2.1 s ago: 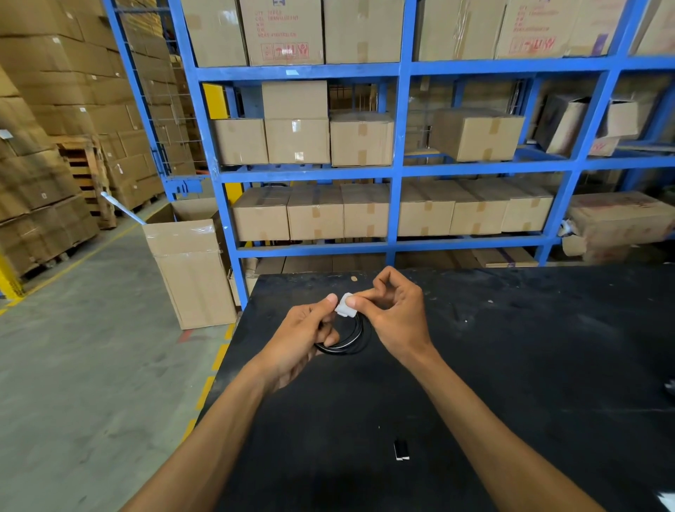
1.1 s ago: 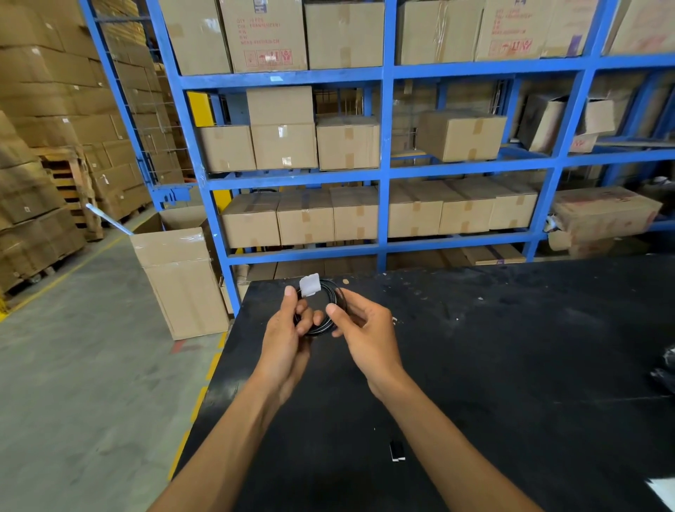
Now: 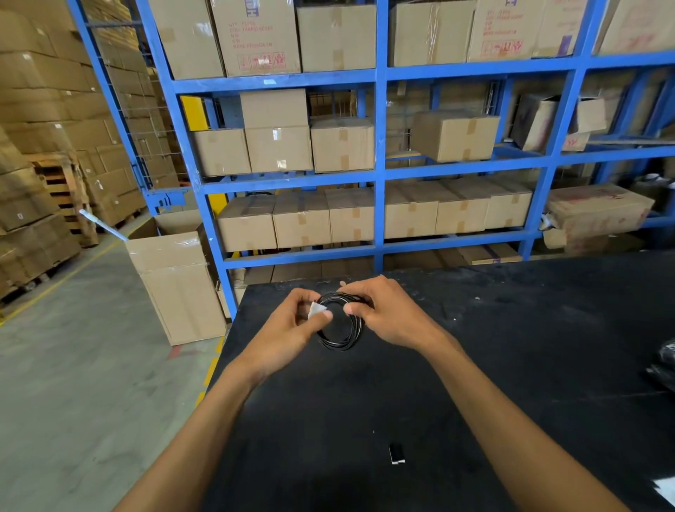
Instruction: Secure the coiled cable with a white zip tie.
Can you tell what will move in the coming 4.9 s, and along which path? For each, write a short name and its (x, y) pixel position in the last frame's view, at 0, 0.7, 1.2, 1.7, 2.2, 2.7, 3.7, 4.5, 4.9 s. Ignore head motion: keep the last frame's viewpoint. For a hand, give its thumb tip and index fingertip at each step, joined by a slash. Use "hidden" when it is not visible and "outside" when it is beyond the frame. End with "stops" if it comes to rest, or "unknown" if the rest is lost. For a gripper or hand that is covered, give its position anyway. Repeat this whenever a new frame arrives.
coiled black cable: (340, 322) (326, 319) (329, 314) (334, 329) (338, 331) (339, 333) (340, 336) (357, 379) (357, 385)
left hand: (329, 311)/(326, 302) (314, 302)/(317, 309) (314, 299)/(320, 301) (329, 312)/(326, 304) (333, 317)/(327, 310) (332, 318)/(324, 321) (338, 327)/(330, 331) (356, 362)/(356, 377) (352, 366)/(347, 384)
right hand: (343, 304)/(331, 293) (333, 299)/(330, 285) (339, 305)/(342, 278) (339, 316)/(337, 294) (341, 314)/(354, 307) (341, 318)/(351, 310) (349, 323)/(349, 311) (364, 366)/(363, 357) (400, 427)/(387, 419)

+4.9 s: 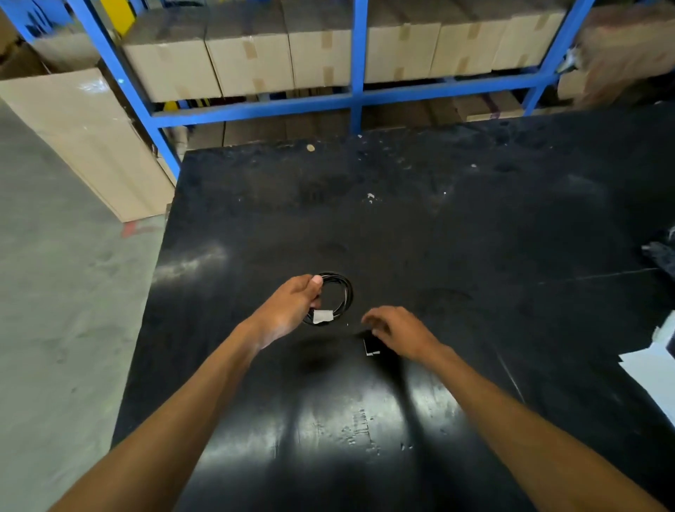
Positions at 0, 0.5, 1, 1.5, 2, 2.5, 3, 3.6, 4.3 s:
coiled black cable: (328, 299) (320, 313) (323, 327) (321, 338) (321, 342) (327, 314) (315, 310) (296, 308) (293, 314)
black and white tie strap: (371, 345) (371, 362) (366, 362) (364, 368) (364, 364) (354, 268) (337, 255) (305, 274) (305, 307)
left hand: (321, 274)/(314, 299) (313, 292)/(306, 313) (319, 305)/(311, 325) (316, 314)/(310, 337) (315, 319)/(308, 343) (318, 284)/(314, 314) (302, 274)/(301, 309) (278, 275)/(284, 308) (283, 267)/(294, 295)
right hand: (378, 327)/(363, 319) (378, 345)/(361, 339) (372, 360)/(369, 351) (370, 359)/(358, 359) (373, 356)/(359, 345) (337, 278)/(347, 241) (324, 273)/(318, 226) (294, 266)/(300, 252) (297, 329)/(297, 293)

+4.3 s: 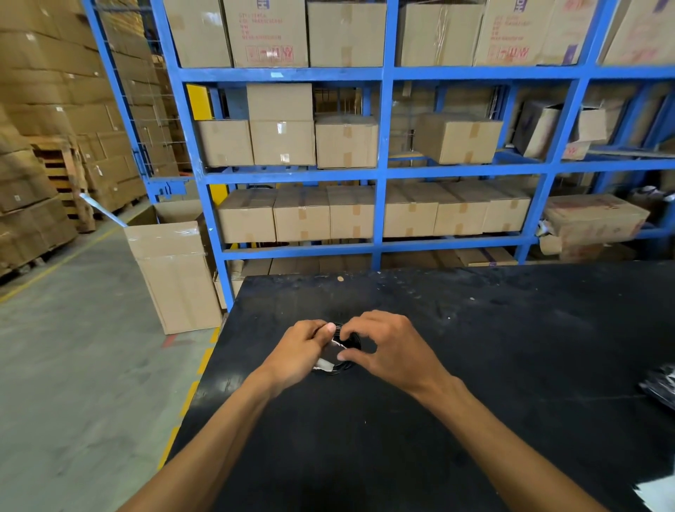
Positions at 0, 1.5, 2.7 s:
coiled black cable: (336, 349) (338, 358) (331, 448)
black and white tie strap: (345, 342) (345, 339) (337, 433)
left hand: (333, 322)/(336, 344) (334, 331)/(329, 354) (314, 450)/(329, 443)
right hand: (339, 355)/(341, 333) (346, 334)/(346, 335) (342, 442)/(340, 435)

